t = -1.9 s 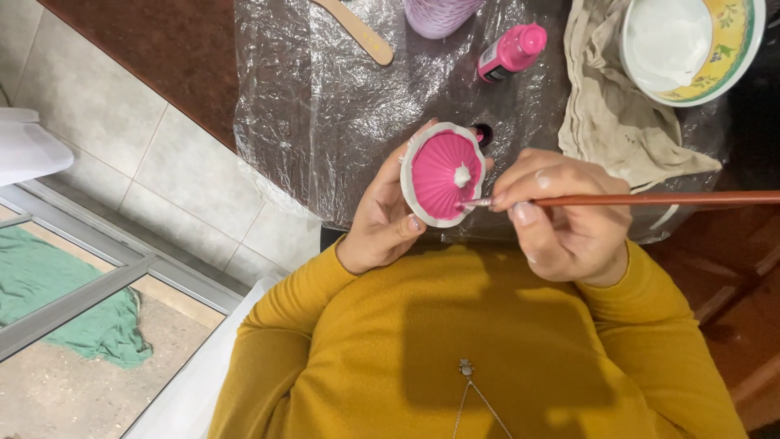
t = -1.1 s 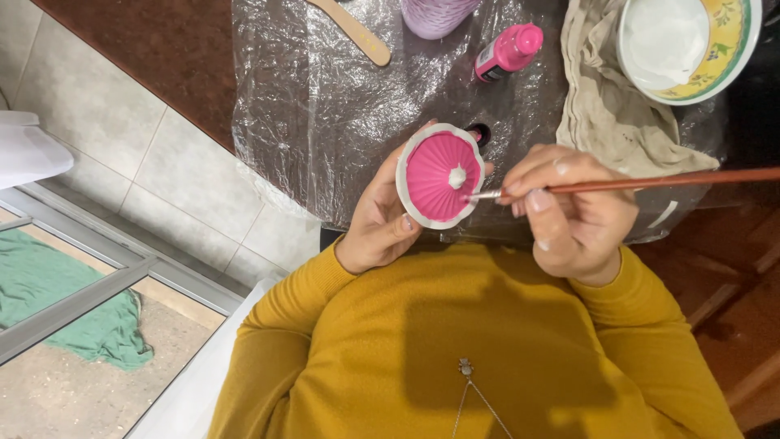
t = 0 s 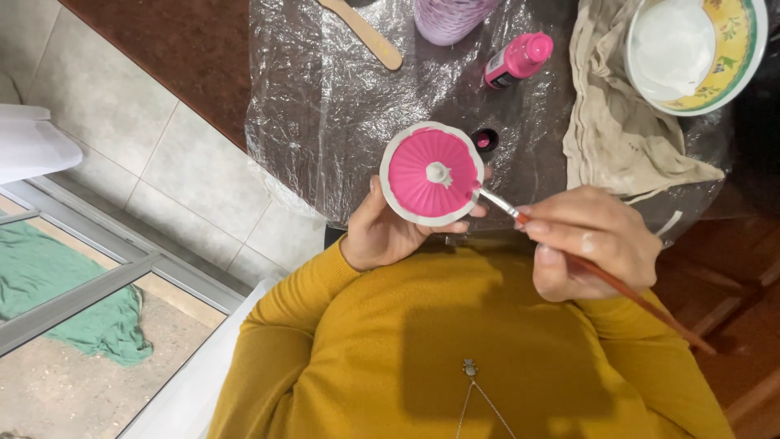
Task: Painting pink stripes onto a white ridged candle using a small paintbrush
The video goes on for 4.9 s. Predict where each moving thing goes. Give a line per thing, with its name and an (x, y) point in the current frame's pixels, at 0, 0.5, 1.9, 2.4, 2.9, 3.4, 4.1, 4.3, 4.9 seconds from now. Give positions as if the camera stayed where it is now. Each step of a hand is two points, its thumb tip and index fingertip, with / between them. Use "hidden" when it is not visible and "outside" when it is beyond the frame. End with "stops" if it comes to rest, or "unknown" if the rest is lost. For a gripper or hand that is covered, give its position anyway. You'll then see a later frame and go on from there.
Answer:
paintbrush with red-brown handle: (591, 267) (535, 289) (652, 207) (525, 274) (522, 273) (527, 271) (547, 280) (541, 274) (546, 273)
left hand: (381, 182)/(446, 151) (374, 175)/(439, 155) (397, 198)/(414, 121) (378, 186)/(429, 128) (378, 188)/(429, 128) (382, 187)/(435, 132) (376, 176)/(434, 132) (389, 189)/(434, 129) (395, 198)/(419, 128)
right hand: (541, 239)/(535, 226) (495, 245)/(487, 249) (579, 171)/(567, 164) (504, 255)/(492, 240) (500, 255)/(487, 237) (507, 254)/(494, 238) (519, 260)/(505, 242) stops

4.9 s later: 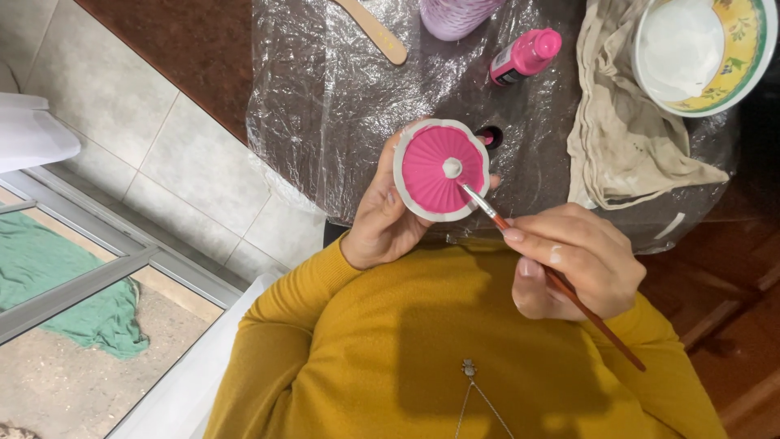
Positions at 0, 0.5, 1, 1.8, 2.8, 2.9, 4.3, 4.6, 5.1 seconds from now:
round pink and white ridged candle lid: (441, 169) (429, 174) (429, 180) (431, 182) (436, 169) (434, 167) (445, 162) (446, 166) (442, 170)
paintbrush with red-brown handle: (551, 276) (556, 294) (530, 285) (535, 284) (541, 291) (547, 295) (560, 281) (564, 285) (576, 295)
left hand: (398, 196)/(424, 126) (373, 152)/(455, 133) (379, 140)/(469, 164) (381, 140)/(470, 167) (381, 149)/(452, 136) (381, 151)/(452, 138) (410, 190)/(433, 113) (419, 206)/(436, 122) (427, 218)/(429, 128)
right hand: (523, 258)/(509, 237) (530, 272)/(512, 256) (506, 264)/(488, 247) (506, 269)/(489, 247) (513, 265)/(493, 247) (516, 268)/(493, 251) (531, 257)/(513, 238) (535, 263)/(517, 241) (541, 267)/(521, 246)

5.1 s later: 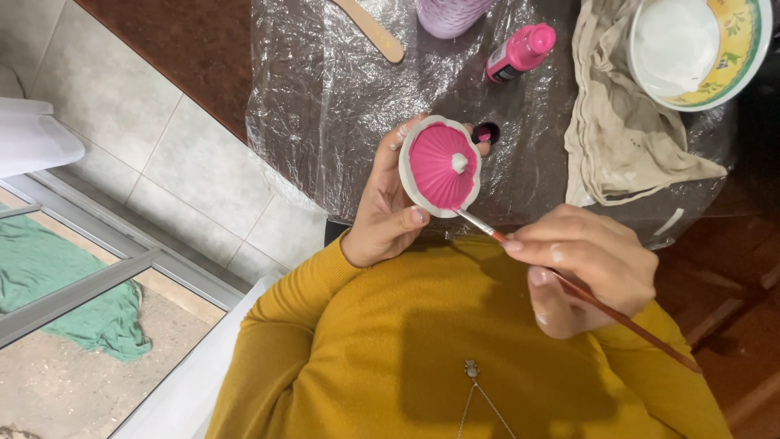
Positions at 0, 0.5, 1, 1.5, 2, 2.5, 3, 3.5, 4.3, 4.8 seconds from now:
round pink and white ridged candle lid: (440, 166) (449, 172) (447, 172) (442, 172) (443, 174) (442, 171) (441, 171) (442, 171) (452, 176) (450, 179)
paintbrush with red-brown handle: (575, 289) (635, 162) (599, 254) (565, 292) (605, 267) (585, 202) (598, 218) (597, 226) (625, 226) (619, 271)
left hand: (425, 214)/(427, 124) (443, 227)/(420, 136) (447, 229)/(419, 138) (444, 228)/(409, 140) (442, 227)/(410, 138) (433, 222)/(413, 133) (430, 220)/(411, 132) (423, 219)/(414, 132) (442, 232)/(419, 141) (445, 233)/(419, 142)
right hand: (540, 262)/(520, 241) (577, 174)/(565, 177) (537, 231)/(527, 223) (514, 253)/(512, 235) (552, 236)/(543, 220) (542, 195)/(530, 186) (548, 203)/(535, 192) (548, 207)/(532, 195) (563, 211)/(546, 206) (552, 240)/(542, 228)

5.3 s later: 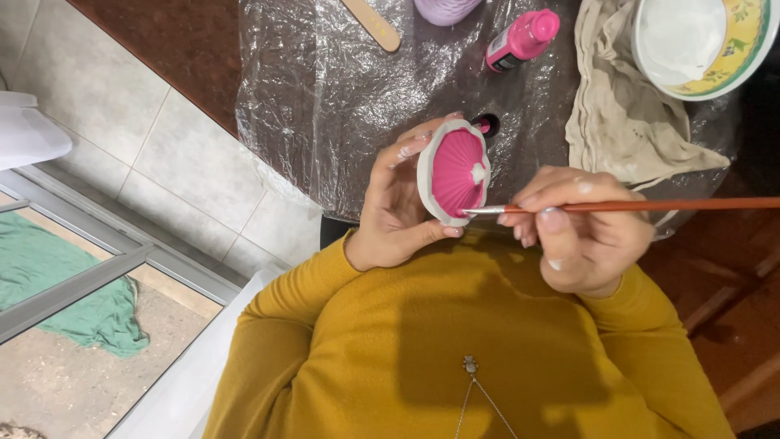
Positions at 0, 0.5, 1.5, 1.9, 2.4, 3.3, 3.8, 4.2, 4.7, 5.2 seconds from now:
round pink and white ridged candle lid: (453, 172) (455, 176) (458, 188) (452, 194) (439, 191) (430, 187) (409, 171) (411, 170) (419, 168) (442, 187)
paintbrush with red-brown handle: (628, 206) (626, 251) (628, 249) (655, 252) (638, 228) (649, 200) (590, 168) (585, 167) (622, 169) (565, 237)
left hand: (458, 229)/(425, 146) (460, 233)/(426, 150) (457, 232)/(428, 174) (418, 234)/(436, 148) (380, 191)/(464, 155) (364, 184)/(460, 154) (347, 168)/(436, 144) (350, 167)/(439, 142) (361, 171)/(438, 133) (393, 205)/(449, 137)
right hand: (554, 203)/(537, 200) (547, 226)/(530, 222) (553, 229)/(537, 225) (613, 235)/(608, 228) (604, 215)/(588, 199) (617, 192)/(606, 176) (538, 148)/(531, 148) (532, 148)/(526, 147) (582, 155)/(581, 152) (527, 221)/(524, 216)

